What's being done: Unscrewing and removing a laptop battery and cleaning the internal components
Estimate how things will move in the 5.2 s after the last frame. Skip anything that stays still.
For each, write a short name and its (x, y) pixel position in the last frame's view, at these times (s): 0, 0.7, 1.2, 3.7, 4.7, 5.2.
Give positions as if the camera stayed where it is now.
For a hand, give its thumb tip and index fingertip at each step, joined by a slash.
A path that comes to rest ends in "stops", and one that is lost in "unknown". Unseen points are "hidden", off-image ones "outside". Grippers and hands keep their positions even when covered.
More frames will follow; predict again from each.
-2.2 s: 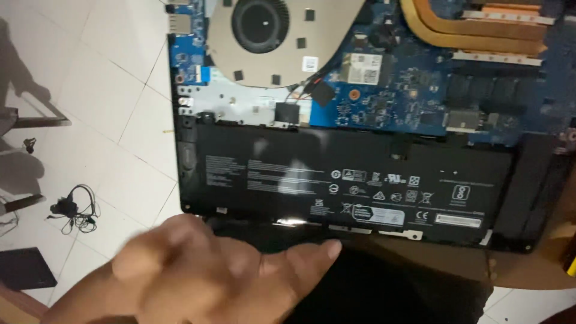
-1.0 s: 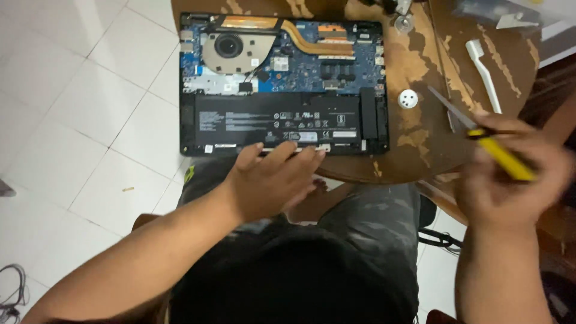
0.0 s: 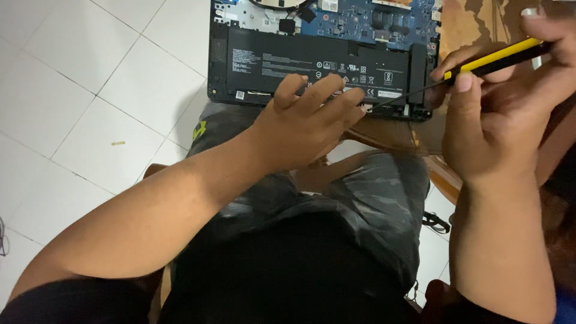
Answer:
yellow and black screwdriver: (456, 74) (452, 85) (442, 90) (450, 96) (414, 85) (367, 73)
left hand: (350, 120)/(354, 112) (352, 120)/(358, 112) (349, 122)/(357, 111) (381, 94)/(384, 112) (393, 94)/(367, 94) (363, 91)/(347, 96)
right hand: (465, 74)/(520, 35) (464, 81)/(516, 46) (457, 89)/(501, 61) (477, 87)/(482, 56) (440, 62)/(443, 46) (410, 63)/(440, 55)

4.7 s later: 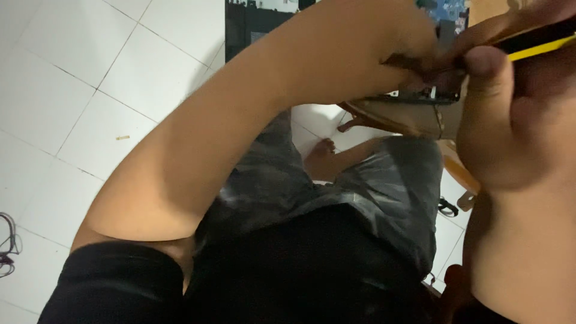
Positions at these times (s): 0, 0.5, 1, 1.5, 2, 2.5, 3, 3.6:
yellow and black screwdriver: (472, 61) (438, 56) (435, 57) (430, 60) (429, 61) (429, 61) (429, 62) (431, 70)
left hand: (424, 75)/(395, 75) (388, 73)/(371, 79) (388, 74)/(368, 80) (384, 77)/(367, 76) (396, 76)/(372, 75) (390, 75)/(361, 73) (392, 74)/(359, 71) (374, 81)/(362, 75)
right hand: (483, 37)/(484, 19) (448, 39)/(484, 29) (451, 36)/(434, 37) (458, 42)/(473, 38) (458, 44)/(467, 36) (458, 48)/(470, 41) (459, 49)/(471, 43) (446, 58)/(432, 61)

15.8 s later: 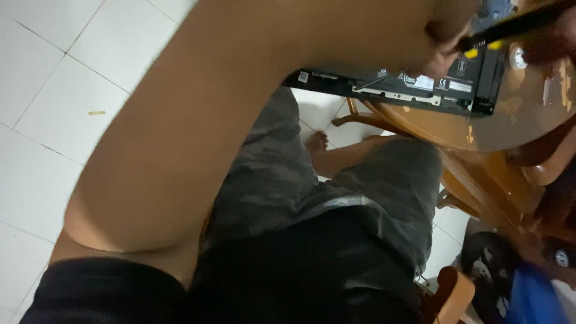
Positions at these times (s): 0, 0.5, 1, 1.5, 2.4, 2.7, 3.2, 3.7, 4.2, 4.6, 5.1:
yellow and black screwdriver: hidden (452, 48) (462, 148) (467, 192) (478, 200) (479, 196) (450, 180) (552, 192) outside outside outside

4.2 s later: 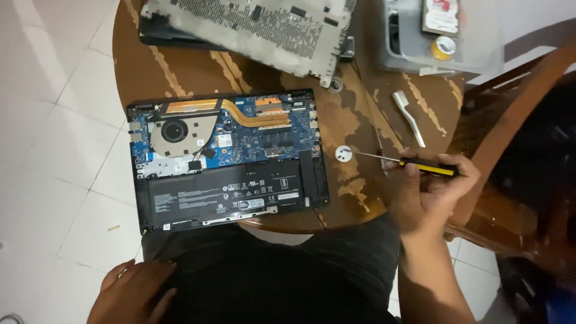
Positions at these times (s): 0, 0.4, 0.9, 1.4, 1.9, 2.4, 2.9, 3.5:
yellow and black screwdriver: (405, 162) (406, 156) (391, 178) (350, 199) (368, 203) (370, 248) (358, 252) (348, 255)
left hand: (171, 291)/(174, 265) (192, 289)/(186, 300) (246, 276)/(240, 275) (293, 251)/(300, 235) (290, 240)/(286, 232) (288, 231)/(282, 227) (286, 228)/(280, 227) (287, 222)/(275, 229)
right hand: (414, 165)/(442, 165) (422, 155)/(446, 153) (411, 169)/(417, 164) (363, 184)/(363, 178) (386, 194)/(391, 182) (385, 245)/(419, 241) (369, 248)/(403, 251) (358, 253)/(393, 254)

